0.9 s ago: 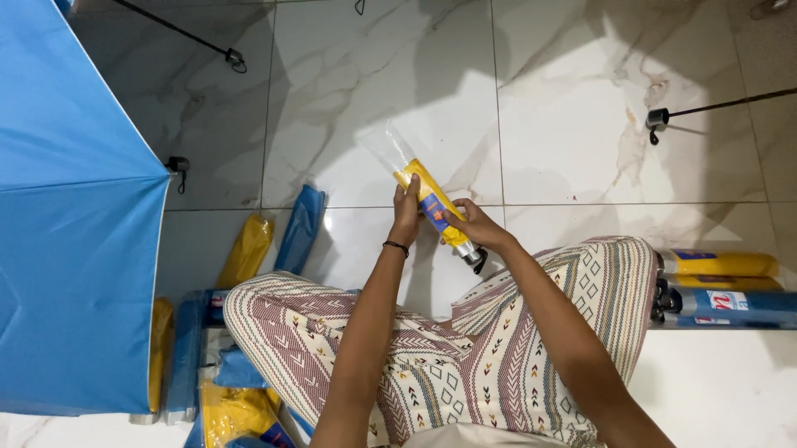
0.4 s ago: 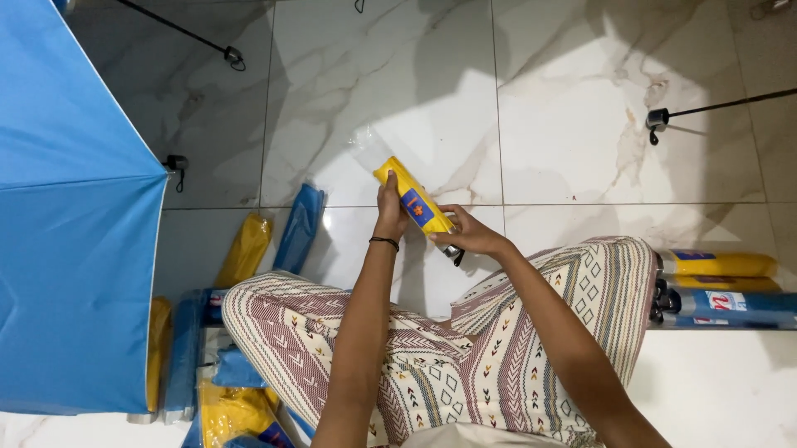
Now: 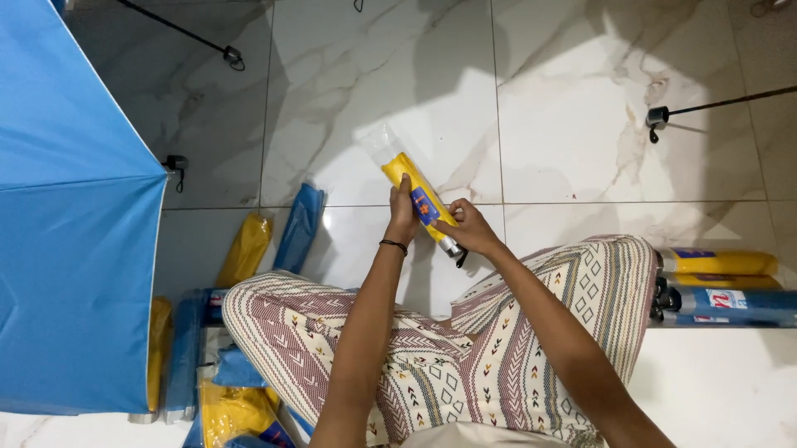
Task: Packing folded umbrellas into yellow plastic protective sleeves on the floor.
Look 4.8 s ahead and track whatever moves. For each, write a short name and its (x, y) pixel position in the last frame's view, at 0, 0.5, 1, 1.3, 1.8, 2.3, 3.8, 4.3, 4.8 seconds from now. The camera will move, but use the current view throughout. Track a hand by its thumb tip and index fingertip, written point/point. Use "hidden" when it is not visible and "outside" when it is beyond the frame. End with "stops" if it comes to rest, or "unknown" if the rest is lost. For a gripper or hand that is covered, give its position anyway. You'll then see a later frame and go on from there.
folded yellow umbrella in plastic sleeve: (423, 205) (410, 195) (404, 186) (406, 182) (411, 176) (417, 171) (723, 230) (756, 292) (735, 320)
left hand: (407, 172)/(410, 183) (399, 166)/(404, 179) (397, 172)/(412, 178) (397, 175)/(415, 179) (410, 171)/(412, 179) (437, 182)/(420, 177) (712, 242)/(684, 225) (740, 287)/(720, 277) (720, 316)/(713, 307)
right hand: (431, 226)/(448, 214) (440, 251)/(446, 195) (436, 235)/(431, 211) (438, 227)/(437, 208) (435, 228)/(446, 198) (433, 228)/(438, 201) (783, 227)/(757, 233) outside outside

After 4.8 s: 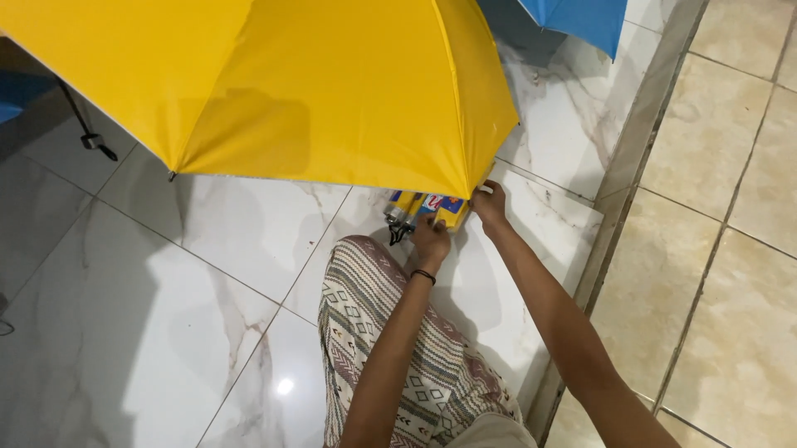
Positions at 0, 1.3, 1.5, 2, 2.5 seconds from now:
folded yellow umbrella in plastic sleeve: (453, 207) (456, 207) (452, 205) (439, 216) (439, 216)
left hand: (441, 219)/(436, 216) (455, 220)/(443, 202) (454, 216)/(445, 203) (285, 253)/(288, 245) outside
right hand: (470, 183)/(483, 181) (459, 188)/(486, 182) (455, 190)/(481, 182) (351, 202)/(352, 192) outside

